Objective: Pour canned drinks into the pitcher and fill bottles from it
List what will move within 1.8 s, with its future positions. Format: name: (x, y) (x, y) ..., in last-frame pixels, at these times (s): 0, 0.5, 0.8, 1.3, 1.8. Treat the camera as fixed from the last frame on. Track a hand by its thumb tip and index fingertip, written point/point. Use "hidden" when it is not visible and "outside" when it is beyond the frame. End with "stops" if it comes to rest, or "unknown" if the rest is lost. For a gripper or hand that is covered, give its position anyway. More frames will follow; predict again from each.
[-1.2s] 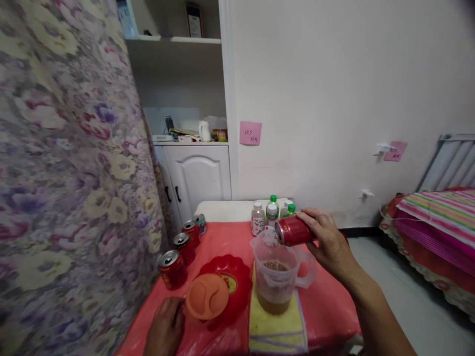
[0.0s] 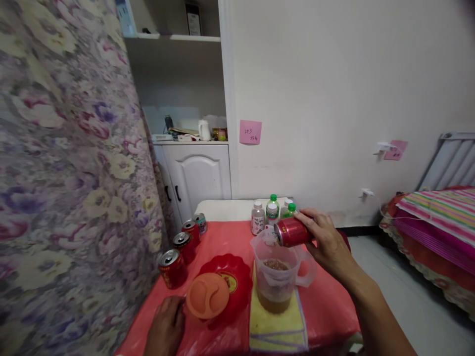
red drink can: (293, 231) (294, 232) (297, 228) (303, 217) (300, 218)
right hand: (311, 235)/(293, 215) (310, 234)/(294, 216) (315, 230)/(298, 212) (318, 219)/(303, 201) (314, 219)/(298, 202)

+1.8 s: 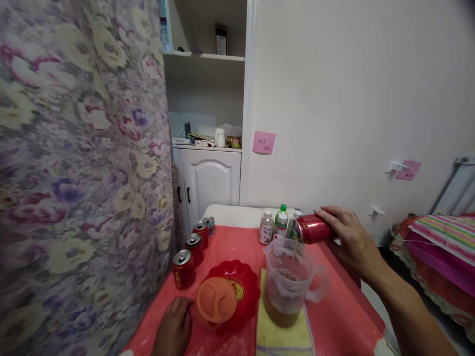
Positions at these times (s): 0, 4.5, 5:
red drink can: (315, 228) (293, 243) (295, 241)
right hand: (330, 231)/(315, 213) (304, 238)/(282, 228) (309, 238)/(286, 227)

